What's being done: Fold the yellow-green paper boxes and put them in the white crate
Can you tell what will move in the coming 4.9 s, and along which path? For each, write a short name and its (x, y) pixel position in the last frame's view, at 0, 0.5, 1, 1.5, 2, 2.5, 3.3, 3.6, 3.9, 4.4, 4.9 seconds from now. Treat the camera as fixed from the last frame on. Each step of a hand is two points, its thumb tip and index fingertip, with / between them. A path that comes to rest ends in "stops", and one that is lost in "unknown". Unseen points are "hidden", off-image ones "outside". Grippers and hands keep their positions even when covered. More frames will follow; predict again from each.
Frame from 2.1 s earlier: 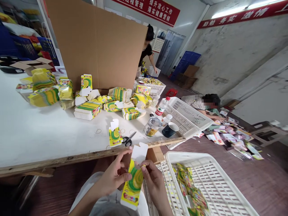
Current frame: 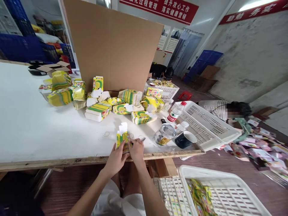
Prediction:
yellow-green paper box: (122, 138) (129, 153) (133, 160) (135, 164) (141, 177) (141, 176) (139, 178) (139, 177) (140, 181) hidden hidden
yellow-green paper box: hidden (123, 139) (123, 139) (123, 139) (123, 139) (123, 139) (123, 139) (123, 139) (123, 139) (124, 139) (130, 143)
left hand: (127, 153)/(127, 141) (124, 149)/(130, 146) (131, 156)/(136, 154) (136, 160)/(136, 155) (138, 178)/(138, 159) (140, 172)/(140, 154) (139, 175)/(142, 155) (139, 174)/(142, 155) (142, 175)/(143, 155) (129, 153)/(130, 143) (122, 144)/(123, 138)
right hand: (129, 141)/(129, 141) (135, 152)/(134, 152) (136, 161)/(135, 161) (140, 161)/(140, 162) (149, 167)/(147, 160) (156, 164)/(148, 159) (144, 168)/(143, 159) (144, 169)/(144, 159) (146, 165)/(143, 158) (155, 153)/(153, 152) (135, 141)/(136, 142)

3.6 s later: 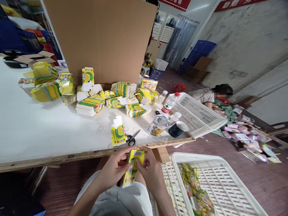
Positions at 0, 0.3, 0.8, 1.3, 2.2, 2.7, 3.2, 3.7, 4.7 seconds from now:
yellow-green paper box: (118, 133) (118, 133) (118, 132) (124, 136) (125, 153) (122, 160) (127, 148) (125, 151) (130, 169)
left hand: (133, 164)/(136, 146) (136, 165)/(137, 147) (124, 146)/(124, 136) (116, 137)/(118, 132) (122, 147)/(128, 143) (126, 150)/(131, 151) (124, 150)/(126, 142) (119, 147)/(126, 145) (129, 168)/(130, 150)
right hand: (138, 159)/(138, 150) (139, 156)/(137, 149) (149, 144)/(147, 142) (129, 133)/(130, 134) (129, 149)/(131, 146) (136, 147)/(137, 142) (129, 152)/(130, 145) (129, 151)/(128, 144) (137, 155)/(135, 161)

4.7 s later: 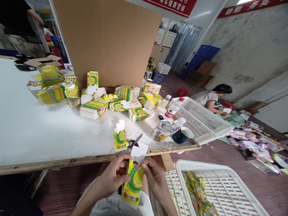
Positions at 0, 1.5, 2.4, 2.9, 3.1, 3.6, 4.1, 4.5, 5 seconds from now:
yellow-green paper box: (134, 179) (184, 177) hidden hidden hidden hidden hidden hidden hidden
yellow-green paper box: (120, 137) (120, 137) (125, 138) (126, 153) (128, 155) (128, 162) (131, 171) (131, 165) (136, 167)
left hand: (133, 177)/(134, 157) (135, 160)/(135, 146) (117, 144)/(118, 137) (122, 154)/(130, 147) (125, 156)/(131, 146) (126, 154)/(132, 151) (135, 170)/(143, 160) (133, 157)/(137, 154) (134, 166)/(133, 149)
right hand: (141, 163)/(138, 169) (183, 170)/(186, 167) (131, 139)/(131, 140) (133, 154)/(133, 153) (132, 157)/(133, 153) (135, 158)/(134, 149) (145, 153)/(141, 156) (137, 158)/(136, 162) (143, 160)/(143, 150)

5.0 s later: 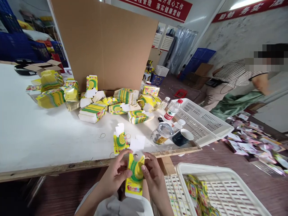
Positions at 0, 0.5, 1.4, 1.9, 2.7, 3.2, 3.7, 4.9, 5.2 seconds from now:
yellow-green paper box: (135, 172) (136, 177) (136, 180) (229, 195) hidden hidden hidden hidden hidden
yellow-green paper box: (120, 141) (120, 141) (120, 141) (121, 140) (124, 156) (126, 170) (132, 167) (132, 175) (132, 176)
left hand: (134, 171)/(133, 153) (136, 173)/(135, 153) (136, 174)/(136, 155) (124, 154)/(125, 147) (120, 153)/(128, 149) (127, 165)/(134, 164) (132, 163)/(136, 156) (131, 170)/(130, 157) (132, 172)/(129, 149)
right hand: (142, 164)/(142, 154) (153, 159)/(150, 153) (139, 165)/(139, 157) (164, 160)/(165, 156) (130, 156)/(129, 155) (138, 156)/(135, 152) (137, 159)/(136, 161) (140, 164)/(137, 159) (142, 161)/(144, 150)

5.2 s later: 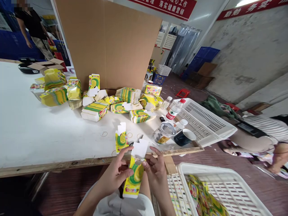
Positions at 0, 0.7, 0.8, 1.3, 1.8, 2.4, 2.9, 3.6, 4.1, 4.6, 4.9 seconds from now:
yellow-green paper box: (135, 174) (135, 176) (135, 175) (151, 175) hidden hidden hidden hidden hidden hidden hidden
yellow-green paper box: (121, 139) (121, 139) (121, 139) (121, 139) (121, 138) (123, 148) (122, 166) (131, 161) (133, 179) (132, 171) (131, 172)
left hand: (135, 170)/(131, 148) (135, 167)/(137, 150) (136, 167)/(136, 150) (140, 164)/(141, 152) (124, 157)/(128, 148) (117, 145)/(121, 145) (124, 152)/(127, 152) (128, 158)/(125, 144) (130, 173)/(129, 162) (131, 164)/(134, 151) (130, 164)/(133, 150)
right hand: (144, 159)/(146, 149) (139, 164)/(140, 154) (139, 165)/(140, 153) (162, 165)/(160, 163) (128, 142)/(127, 141) (131, 145)/(131, 146) (131, 156)/(130, 148) (137, 157)/(140, 149) (140, 160)/(139, 166) (140, 159)/(138, 151) (137, 160)/(137, 152)

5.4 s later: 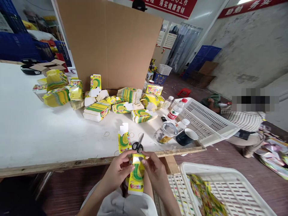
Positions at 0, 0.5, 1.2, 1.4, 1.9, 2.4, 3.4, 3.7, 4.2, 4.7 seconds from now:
yellow-green paper box: (137, 173) (227, 190) (208, 186) stops
yellow-green paper box: (124, 140) (124, 139) (126, 142) (126, 154) (126, 165) (130, 157) (136, 176) (138, 173) stops
left hand: (137, 165)/(139, 150) (126, 151)/(129, 145) (120, 144)/(123, 141) (125, 150)/(131, 145) (130, 155)/(135, 154) (130, 154)/(133, 151) (135, 170)/(135, 157) (137, 169)/(134, 147) (137, 166)/(139, 151) (136, 165)/(137, 150)
right hand: (141, 158)/(140, 153) (163, 152)/(164, 151) (133, 142)/(133, 143) (132, 152)/(131, 155) (143, 152)/(143, 145) (135, 157)/(135, 161) (144, 160)/(141, 161) (146, 157)/(146, 147) (142, 161)/(144, 152) (141, 159)/(140, 152)

